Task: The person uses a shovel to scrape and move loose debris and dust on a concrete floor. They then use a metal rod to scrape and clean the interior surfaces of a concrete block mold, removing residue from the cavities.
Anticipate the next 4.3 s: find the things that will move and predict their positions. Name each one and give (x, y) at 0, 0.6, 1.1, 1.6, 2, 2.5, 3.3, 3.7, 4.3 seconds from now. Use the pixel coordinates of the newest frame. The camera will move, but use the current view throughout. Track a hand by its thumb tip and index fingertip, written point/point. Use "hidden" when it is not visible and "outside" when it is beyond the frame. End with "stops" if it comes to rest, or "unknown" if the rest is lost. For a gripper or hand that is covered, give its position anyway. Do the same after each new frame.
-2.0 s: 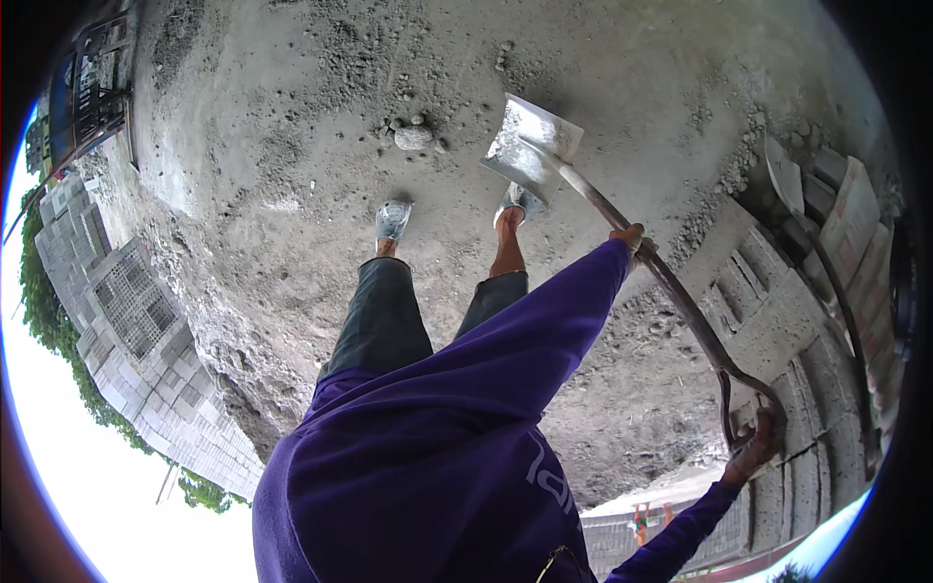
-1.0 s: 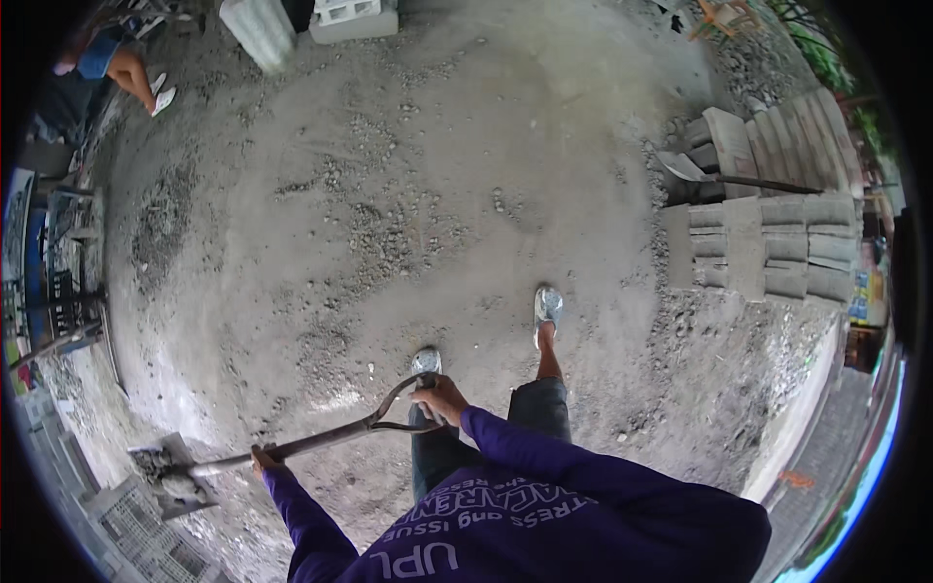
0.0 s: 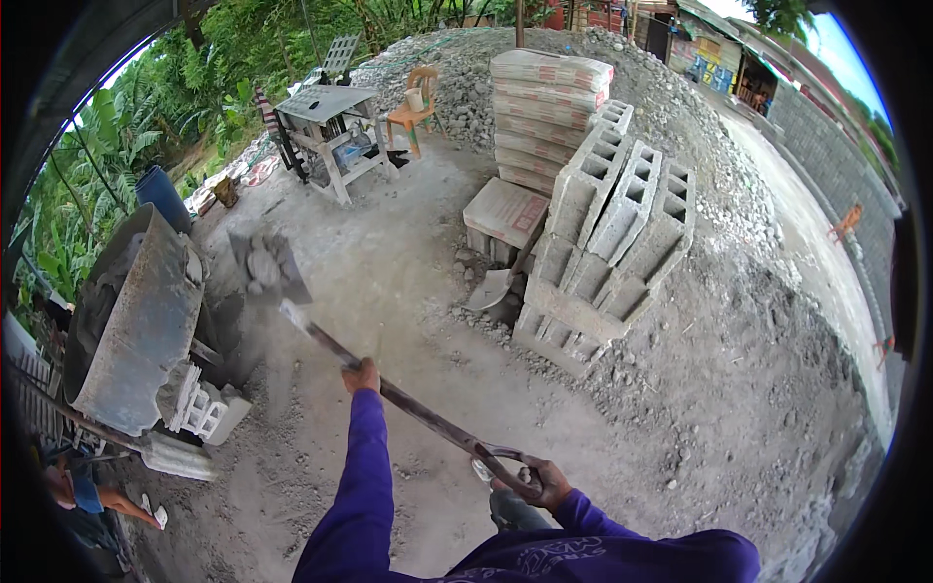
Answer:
metal shovel with D-handle: (382, 388) (439, 421) (306, 513) (268, 529) (265, 524) (267, 575) outside hidden hidden
left hand: (368, 366)/(359, 373) (439, 409)/(436, 413) (317, 532)/(325, 528) outside (544, 559)/(548, 557) outside outside outside unknown
right hand: (526, 456)/(523, 462) (592, 452)/(595, 458) (335, 530)/(325, 510) (255, 518)/(254, 498) (229, 510)/(233, 493) (235, 579)/(234, 564) outside unknown

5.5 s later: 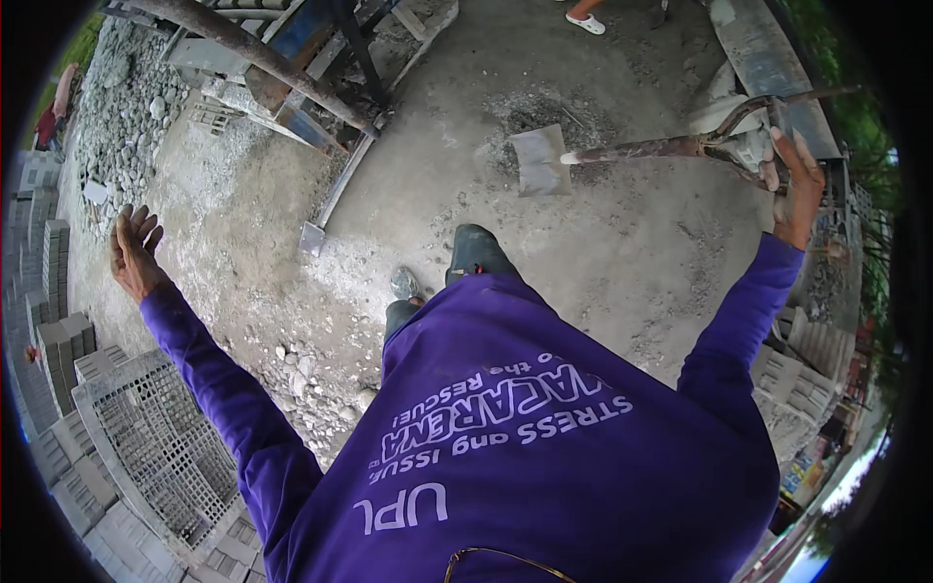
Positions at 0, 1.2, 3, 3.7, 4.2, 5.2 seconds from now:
metal shovel with D-handle: (641, 149) (759, 165) (754, 147) hidden hidden hidden
left hand: (120, 220)/(128, 210) (384, 139)/(373, 147) (653, 337)/(649, 340) (464, 259)/(464, 195) (354, 390)/(369, 391) (131, 286)/(141, 285)
right hand: (774, 130)/(782, 124) (794, 179)/(794, 181) (667, 177)/(661, 177) (459, 166)/(450, 181) (223, 206)/(237, 230) (242, 166)/(250, 166)

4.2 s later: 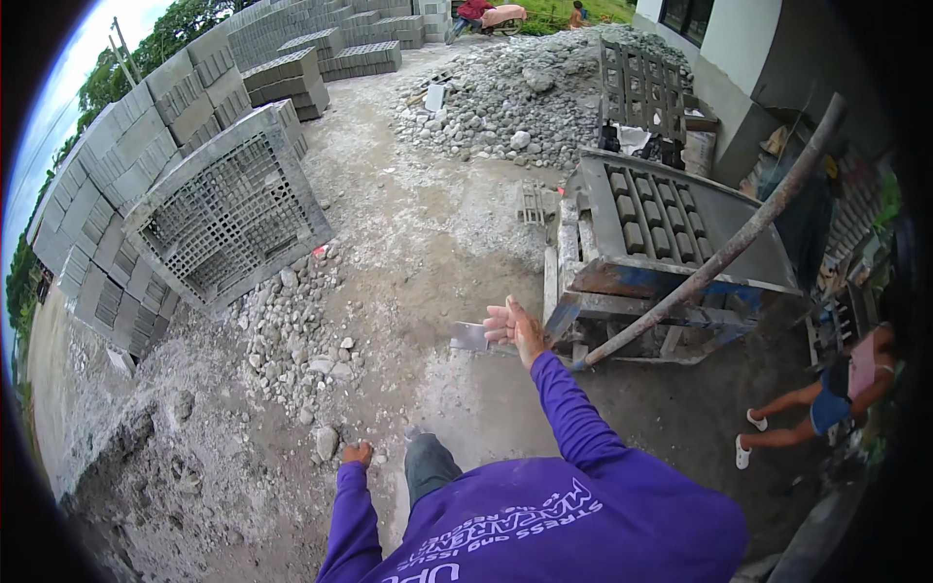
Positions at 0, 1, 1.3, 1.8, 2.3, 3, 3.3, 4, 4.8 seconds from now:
thin metal rod: hidden hidden hidden hidden (554, 215) (649, 152) (658, 161) hidden hidden
left hand: (357, 441)/(356, 452) (384, 182)/(385, 191) (358, 240)/(353, 253) (374, 204)/(367, 217) (402, 175)/(397, 184) (603, 19)/(601, 20) (614, 42)/(613, 36) stops
right hand: (507, 304)/(484, 315) (516, 271)/(516, 278) (534, 248)/(546, 254) (541, 251)/(544, 254) (542, 217)/(546, 219) (698, 140)/(693, 137) (698, 153)/(684, 151) (647, 181)/(631, 183) (646, 176)/(628, 178)

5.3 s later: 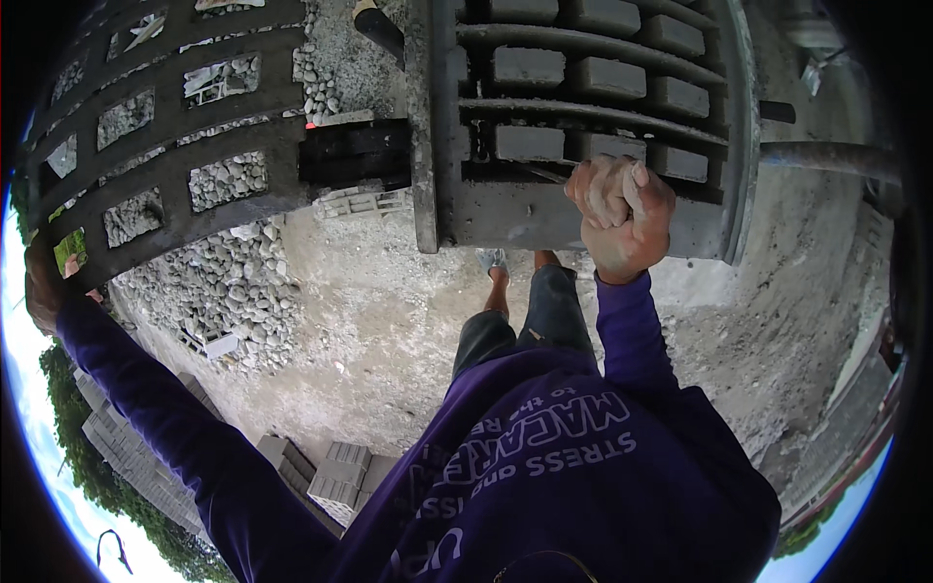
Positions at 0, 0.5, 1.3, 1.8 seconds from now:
right hand: (621, 160)/(610, 211) (620, 172)/(607, 216) (605, 143)/(591, 189) (619, 154)/(600, 201)

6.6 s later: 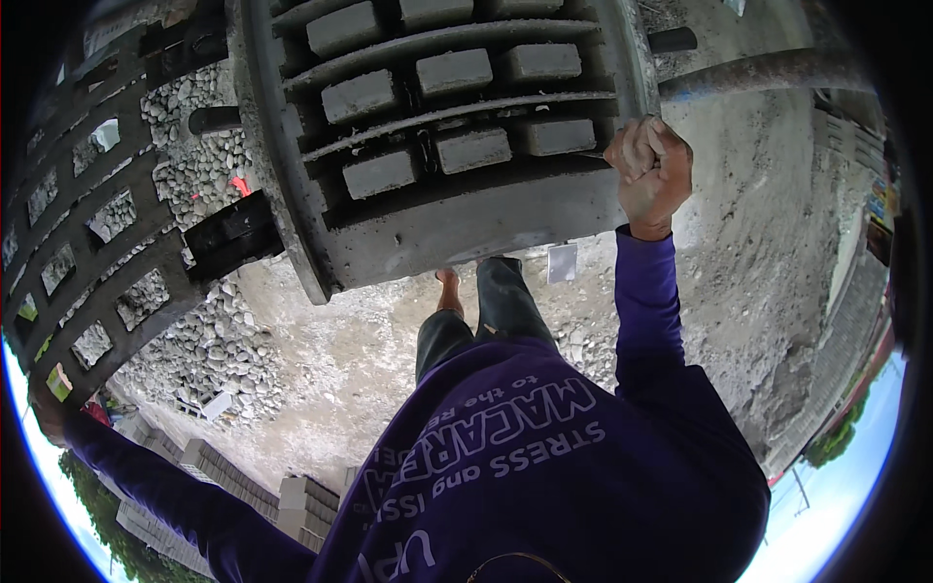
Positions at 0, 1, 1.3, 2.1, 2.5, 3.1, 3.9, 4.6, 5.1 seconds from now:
thin metal rod: (598, 156) (678, 124) (580, 97) (430, 121) (369, 127) (362, 148) hidden hidden (392, 132)
right hand: (680, 125)/(661, 160) (836, 157)/(803, 190) (690, 94)/(667, 125) (540, 71)/(512, 114) (455, 88)/(448, 146) (419, 85)/(420, 138) (412, 110)/(417, 155) (434, 75)/(428, 123) (481, 57)/(466, 115)

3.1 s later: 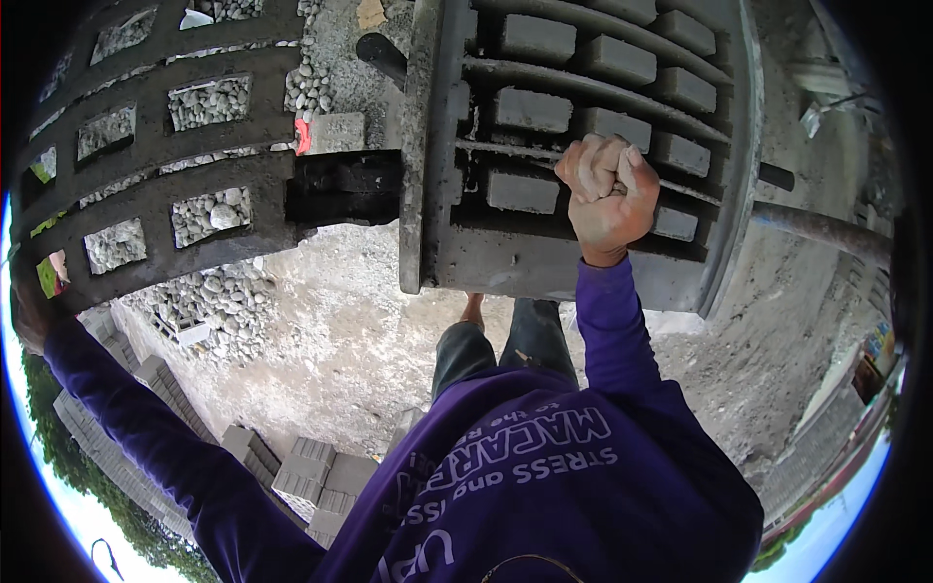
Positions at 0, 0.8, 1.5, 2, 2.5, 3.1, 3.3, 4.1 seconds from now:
thin metal rod: (554, 168) hidden hidden (585, 167) (559, 159) (549, 168) (568, 169) (639, 200)
right hand: (641, 148)/(606, 185) (620, 163)/(589, 195) (644, 142)/(611, 173) (688, 152)/(651, 186) (652, 146)/(617, 175) (629, 147)/(599, 179) (678, 187)/(635, 215) (756, 257)/(713, 272)

